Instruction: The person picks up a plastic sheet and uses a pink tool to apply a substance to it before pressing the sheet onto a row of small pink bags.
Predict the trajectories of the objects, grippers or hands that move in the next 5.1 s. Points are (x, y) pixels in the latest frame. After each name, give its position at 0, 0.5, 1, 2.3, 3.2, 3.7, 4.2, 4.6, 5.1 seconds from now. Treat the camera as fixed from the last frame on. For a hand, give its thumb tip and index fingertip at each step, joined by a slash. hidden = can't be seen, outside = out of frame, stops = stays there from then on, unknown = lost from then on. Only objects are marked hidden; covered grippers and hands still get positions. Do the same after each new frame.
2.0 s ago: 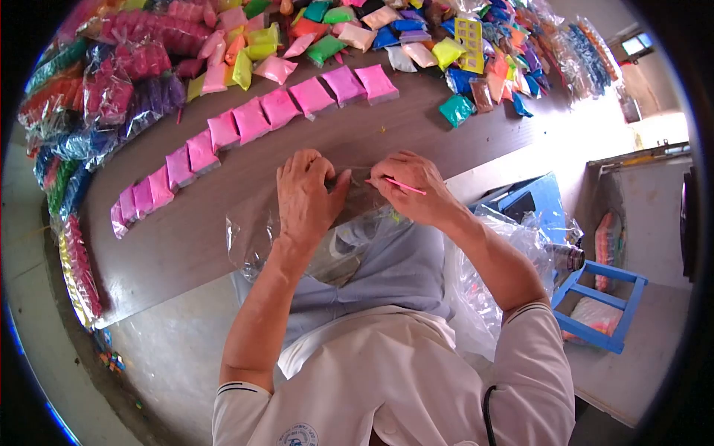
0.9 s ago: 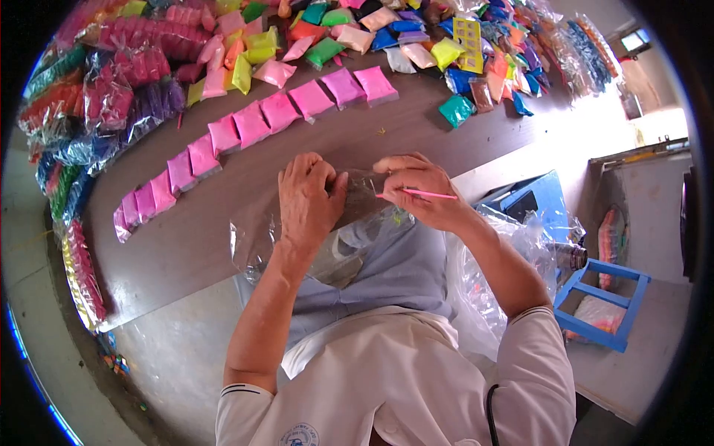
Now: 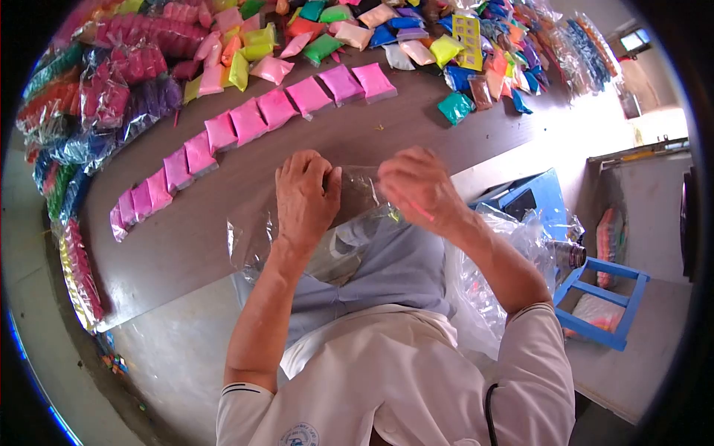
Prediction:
clear plastic bag: (324, 225) (322, 224) (325, 224) (324, 213) (323, 216) (330, 213) (329, 211) (293, 197) (275, 215)
thin pink tool: (414, 204) (411, 169) (422, 191) (403, 150) (387, 153) (442, 144) (445, 137) (412, 192) (375, 192)
left hand: (335, 172)/(325, 174) (331, 169)/(324, 172) (332, 169)/(325, 172) (333, 172)/(323, 173) (334, 173)/(325, 174) (333, 172)/(324, 174) (330, 172)/(321, 174) (303, 149)/(291, 156) (272, 144)/(275, 158)
right hand: (387, 189)/(387, 183) (387, 159)/(388, 156) (388, 189)/(388, 183) (384, 136)/(388, 135) (372, 144)/(377, 146) (413, 131)/(416, 131) (410, 127)/(414, 127) (370, 205)/(374, 198) (338, 224)/(341, 217)

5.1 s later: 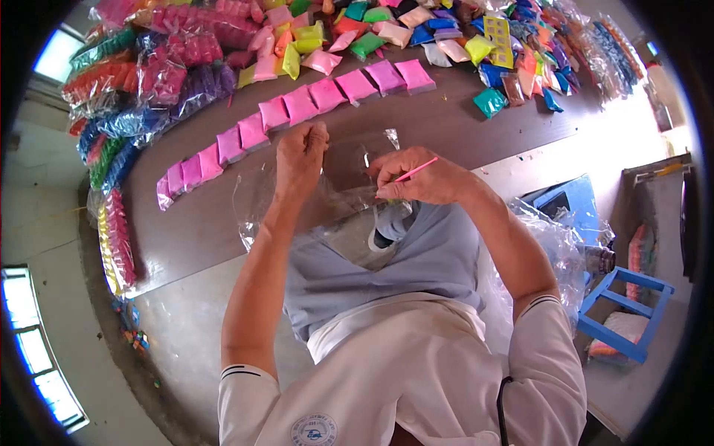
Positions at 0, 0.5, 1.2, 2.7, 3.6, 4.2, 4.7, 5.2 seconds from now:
clear plastic bag: (321, 187) (320, 163) (345, 162) (383, 140) (390, 139) (409, 139) stops
thin pink tool: (415, 171) (431, 174) (458, 222) (509, 178) (435, 181) (435, 167) (432, 175) (430, 180)
left hand: (322, 124)/(325, 138) (228, 124)/(243, 140) (268, 167)/(269, 179) (303, 168)/(300, 176) (346, 198)/(340, 204) (348, 194)/(346, 202) (345, 181)/(340, 204) (353, 185)/(345, 199)
right hand: (380, 197)/(383, 192) (398, 179)/(402, 169) (424, 194)/(423, 186) (471, 152)/(476, 151) (406, 160)/(411, 151) (417, 150)/(416, 143) (423, 154)/(426, 151) (420, 159)/(419, 156)

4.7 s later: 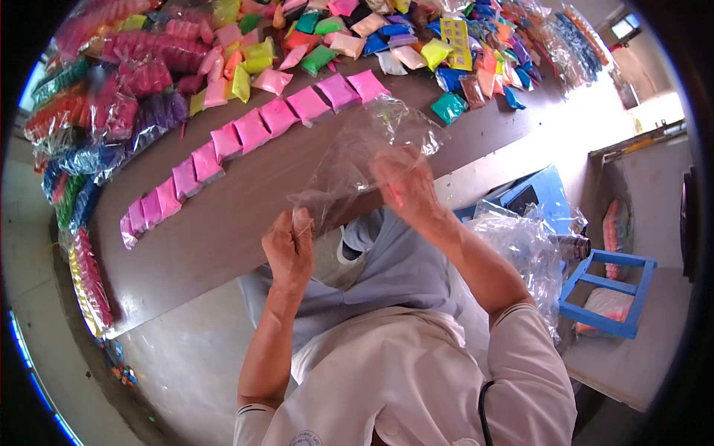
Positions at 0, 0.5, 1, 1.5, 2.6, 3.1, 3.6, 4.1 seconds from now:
thin pink tool: (393, 192) (391, 198) (398, 177) (409, 159) (396, 187) (392, 205) (402, 173) (397, 188)
left hand: (302, 209)/(301, 231) (311, 212)/(305, 227) (320, 215)/(311, 229) (323, 216)/(311, 232) stops
right hand: (381, 171)/(384, 168) (379, 177)/(378, 175) (380, 160)/(383, 162) (392, 147)/(388, 143) (383, 171)/(383, 171) (375, 185)/(382, 183) (389, 164)/(391, 159) (377, 175)/(385, 178)

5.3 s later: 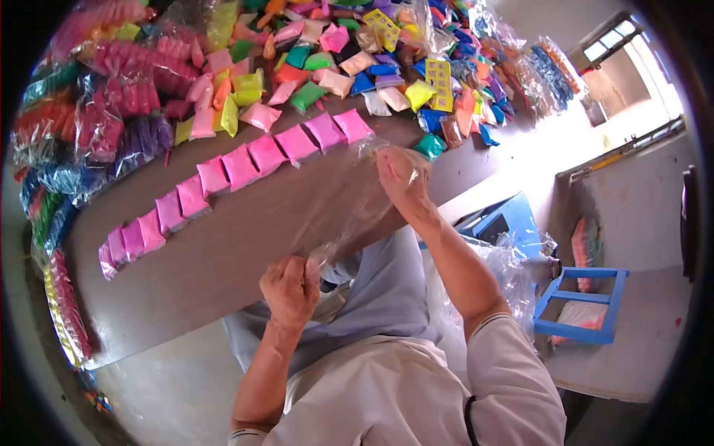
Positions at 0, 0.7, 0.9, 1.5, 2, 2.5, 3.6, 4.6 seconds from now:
thin pink tool: (389, 167) (409, 184) (410, 193) (401, 196) (400, 190) (398, 184) (423, 176) (381, 177)
right hand: (378, 159)/(380, 159) (390, 168)/(390, 165) (389, 177)/(389, 172) (383, 183)/(384, 181) (382, 177)/(385, 176) (376, 173)/(382, 172) (396, 166)/(393, 163) (373, 167)/(374, 165)

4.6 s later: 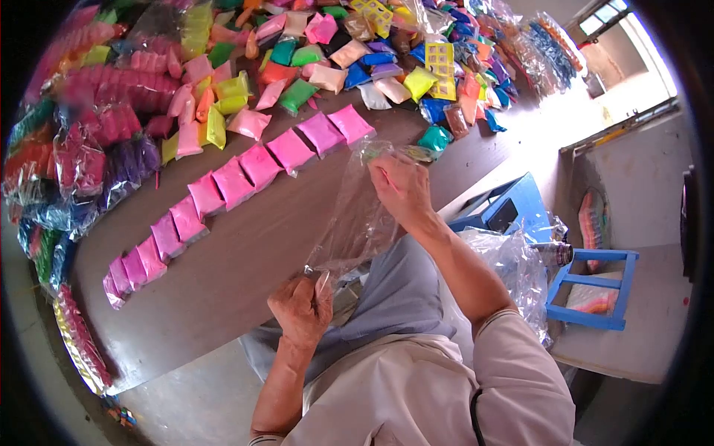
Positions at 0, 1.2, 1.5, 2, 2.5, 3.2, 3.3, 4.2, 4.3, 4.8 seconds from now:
clear plastic bag: (357, 214) (338, 214) (342, 217) (322, 219) (326, 214) (322, 211) (320, 212) stops
thin pink tool: (386, 178) (432, 140) (442, 141) (412, 151) (400, 159) (422, 226) (412, 231) (409, 208) (412, 207) (422, 202)
left hand: (325, 275)/(310, 298) (257, 255)/(264, 295) (248, 256)/(257, 289) (222, 257)/(235, 279) (259, 238)/(253, 249) (324, 227)/(311, 235) stops
right hand: (376, 168)/(377, 165) (390, 145)/(389, 145) (404, 150)/(402, 154) (381, 165)/(384, 169) (380, 169)/(384, 166) (397, 211)/(400, 205) (389, 216)/(390, 209) (394, 194)/(396, 194) (397, 191)/(399, 191) (402, 190)/(401, 189)

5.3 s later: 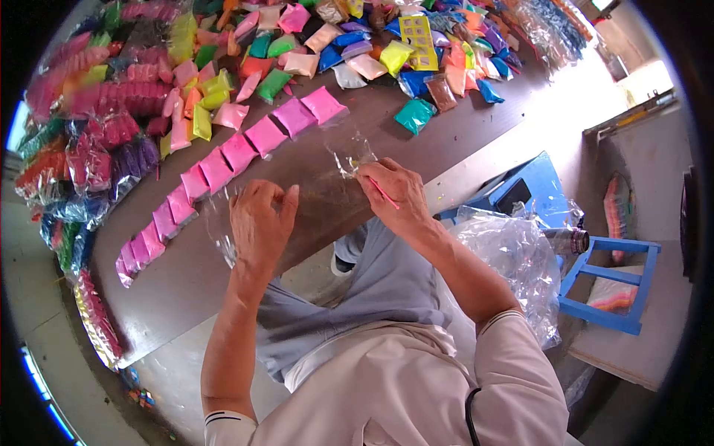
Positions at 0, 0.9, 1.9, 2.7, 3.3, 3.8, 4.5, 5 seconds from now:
clear plastic bag: (292, 195) (292, 209) (294, 226) stops
thin pink tool: (383, 192) (383, 186) (384, 196) (375, 208) (371, 203) (372, 203) (386, 187) (399, 194)
left hand: (295, 190)/(278, 200) (334, 184)/(319, 189) (330, 187)/(319, 194) stops
right hand: (364, 179)/(362, 174) (365, 178)/(361, 175) (366, 188)/(366, 188) (368, 192)/(365, 187) (363, 184)/(364, 184) (352, 191)/(354, 189) (371, 176)/(372, 175) (375, 178)/(377, 177)

